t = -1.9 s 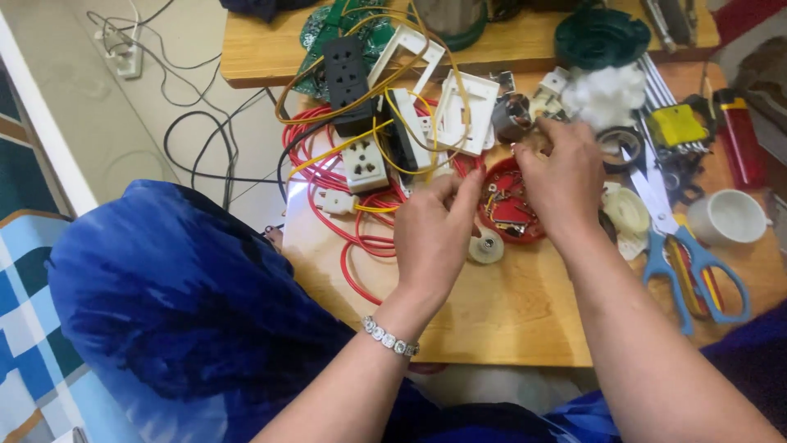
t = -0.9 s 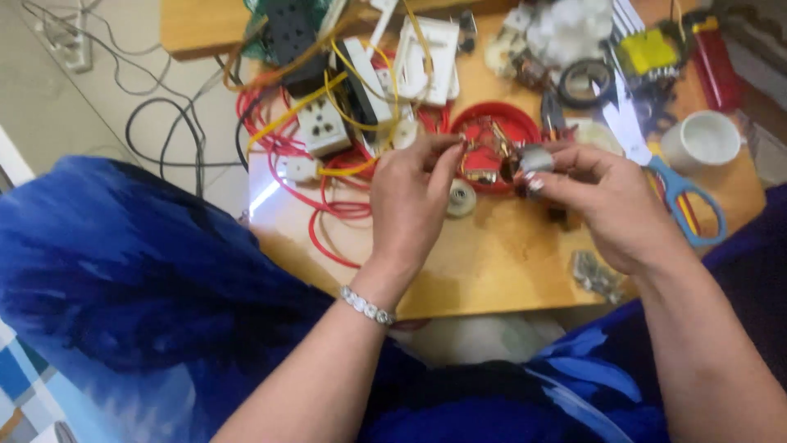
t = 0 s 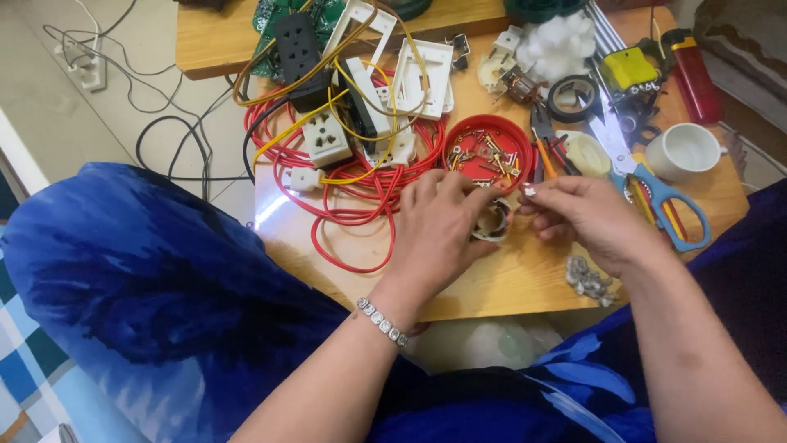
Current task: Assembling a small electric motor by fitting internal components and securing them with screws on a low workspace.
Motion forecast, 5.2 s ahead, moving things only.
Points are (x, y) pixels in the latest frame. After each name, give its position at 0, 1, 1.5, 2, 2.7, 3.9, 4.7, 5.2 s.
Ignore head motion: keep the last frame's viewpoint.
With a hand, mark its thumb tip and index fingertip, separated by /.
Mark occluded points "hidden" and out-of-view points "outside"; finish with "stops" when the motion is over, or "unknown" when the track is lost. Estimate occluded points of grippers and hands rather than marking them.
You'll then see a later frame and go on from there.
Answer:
ring-shaped motor stator with copper coils: (491, 220) (564, 313) (564, 313) (564, 313) (512, 233) (547, 230) (550, 240) (547, 227)
small metal end bracket with brush holders: (459, 52) (568, 118) (569, 137) (559, 201) (559, 220) (534, 224) (519, 234) (517, 227)
left hand: (491, 243)/(498, 186) (540, 227)/(553, 202) (539, 226)/(554, 205) (497, 205)/(500, 186) (517, 264)/(506, 199) (549, 257)/(535, 192) (541, 262)/(560, 195) (536, 253)/(542, 179)
right hand: (534, 194)/(524, 201) (563, 137)/(563, 114) (558, 145)/(565, 135) (561, 222)/(555, 198) (565, 238)/(558, 213) (561, 187)/(550, 187) (566, 213)/(549, 206) (554, 208)/(547, 201)

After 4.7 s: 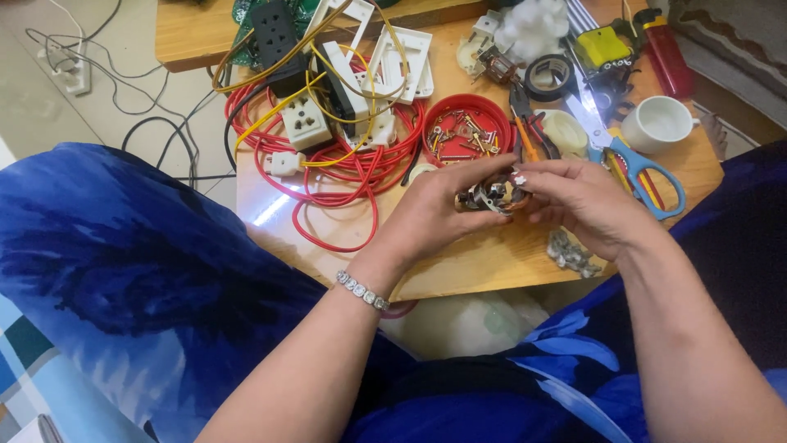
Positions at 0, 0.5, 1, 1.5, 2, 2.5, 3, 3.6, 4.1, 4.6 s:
left hand: (498, 226)/(511, 155) (497, 220)/(497, 143) (489, 219)/(485, 161) (485, 215)/(484, 161) (487, 228)/(490, 164) (491, 216)/(486, 163) (480, 223)/(484, 154) (480, 223)/(478, 161) (495, 224)/(481, 160) (504, 222)/(477, 160)
right hand: (527, 179)/(512, 176) (516, 177)/(511, 173) (511, 180)/(512, 178) (505, 179)/(508, 169) (533, 173)/(516, 179) (507, 225)/(499, 194) (506, 219)/(504, 194) (499, 221)/(499, 166) (501, 220)/(500, 168) (533, 179)/(522, 162)

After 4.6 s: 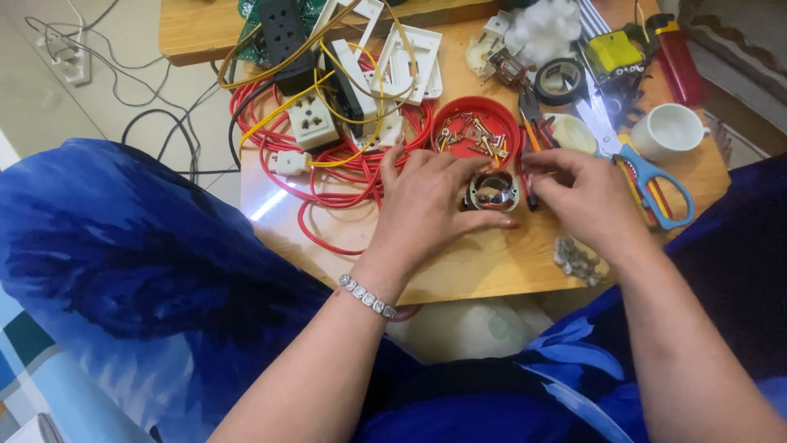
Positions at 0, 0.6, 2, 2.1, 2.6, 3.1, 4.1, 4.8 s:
ring-shaped motor stator with copper coils: (493, 192) (533, 270) (472, 200) (472, 202) (478, 206) (479, 201) (482, 206) (484, 198)
motor rotor with metal mounting plate: (507, 68) (579, 105) (508, 172) (482, 182) (475, 182) (475, 184) (457, 135) (518, 148)
left hand: (511, 225)/(485, 162) (532, 208)/(513, 177) (458, 233)/(450, 144) (480, 243)/(460, 147) (464, 203)/(460, 175) (473, 217)/(470, 173) (463, 158)/(462, 142) (505, 247)/(482, 164)
right hand: (539, 183)/(528, 165) (585, 120)/(608, 89) (512, 174)/(517, 137) (498, 180)/(507, 153) (488, 174)/(500, 158) (491, 170)/(501, 168) (496, 155)/(477, 145) (544, 138)/(532, 133)

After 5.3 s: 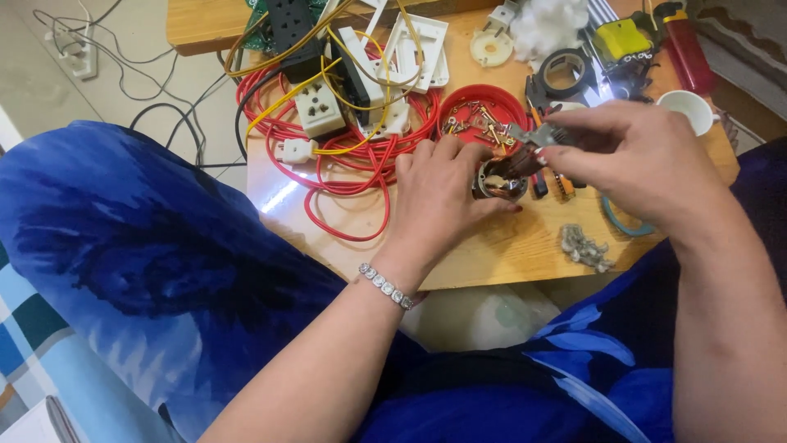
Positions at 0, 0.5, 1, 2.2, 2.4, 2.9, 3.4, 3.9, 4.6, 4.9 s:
motor rotor with metal mounting plate: (526, 154) (510, 163) (511, 169) (509, 166) (508, 169) (509, 168) (505, 166) (507, 169) stops
left hand: (513, 209)/(486, 155) (504, 206)/(465, 175) (497, 205)/(480, 157) (489, 201)/(478, 157) (489, 199)/(477, 155) (494, 208)/(480, 152) (499, 204)/(477, 157) (501, 204)/(481, 156) (498, 198)/(479, 158) (497, 205)/(477, 161)
right hand: (549, 164)/(561, 122) (518, 184)/(513, 142) (520, 188)/(509, 145) (507, 186)/(506, 142) (500, 203)/(505, 134) (531, 194)/(530, 155) (535, 181)/(528, 159) (527, 183)/(528, 154) (501, 193)/(522, 156) (515, 193)/(498, 158)

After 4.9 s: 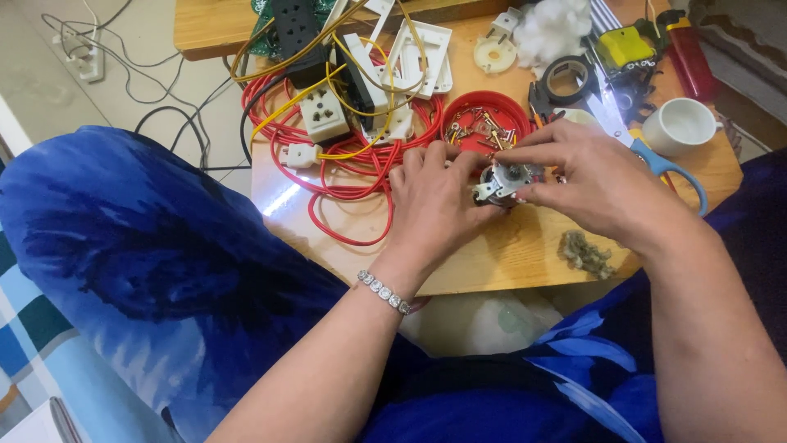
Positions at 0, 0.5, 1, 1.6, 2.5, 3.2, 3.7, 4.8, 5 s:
ring-shaped motor stator with copper coils: (499, 193) (503, 193) (499, 192) (504, 190) (542, 131) (530, 130) (495, 148) (476, 152) (476, 159)
small metal end bracket with brush holders: hidden hidden hidden hidden (512, 151) (498, 142) (465, 142) hidden hidden
motor rotor with metal mounting plate: (509, 177) (503, 180) (499, 178) (507, 175) (569, 127) (552, 123) (522, 144) (495, 148) (494, 151)
left hand: (501, 209)/(480, 165) (503, 208)/(482, 164) (507, 204)/(479, 165) (481, 211)/(475, 153) (492, 150)/(479, 116) (505, 157)/(497, 133) (480, 136)/(491, 127) (457, 120)/(491, 137) (457, 126)/(495, 138)
right hand: (519, 198)/(501, 162) (522, 179)/(524, 161) (520, 185)/(518, 167) (503, 217)/(493, 157) (546, 147)/(542, 104) (540, 117)/(522, 130) (540, 123)/(515, 107) (512, 149)/(507, 127) (505, 145)/(504, 130)

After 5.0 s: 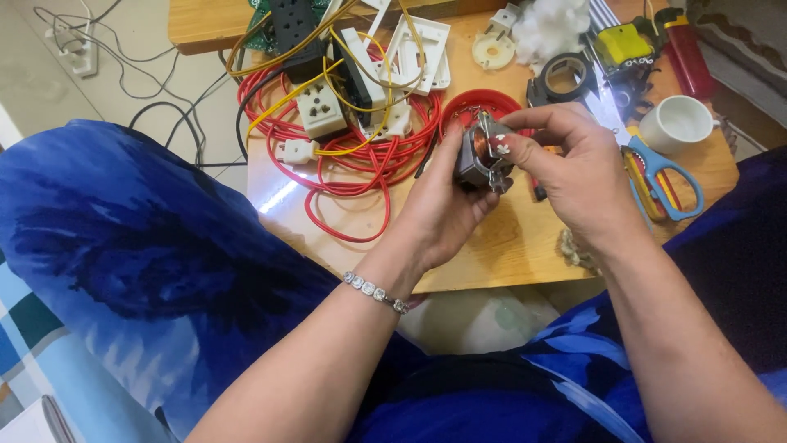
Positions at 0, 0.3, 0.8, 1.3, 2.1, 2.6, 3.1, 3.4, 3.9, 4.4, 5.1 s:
ring-shaped motor stator with copper coils: (473, 158) (474, 158) (494, 168) (515, 169) (524, 193) (516, 193) (508, 197) stops
motor rotor with metal mounting plate: (492, 149) (490, 148) (514, 154) (525, 151) (526, 180) (516, 182) stops
left hand: (454, 124)/(493, 137) (456, 126)/(492, 131) (476, 133)/(511, 154) (488, 150)/(514, 163) (497, 193)/(501, 187) (500, 211)/(485, 170) (495, 227)/(496, 167) (498, 226)/(495, 176) (497, 225)/(496, 174) (511, 226)/(505, 164) (508, 226)/(503, 164)
right hand: (503, 143)/(501, 128) (499, 139)/(496, 119) (526, 156)/(522, 101) (512, 208)/(540, 139) (520, 220)/(527, 164) (506, 220)/(511, 170) (518, 226)/(510, 169) (517, 221)/(508, 166) (519, 221)/(508, 168) (558, 208)/(541, 176) (553, 185)/(544, 179)

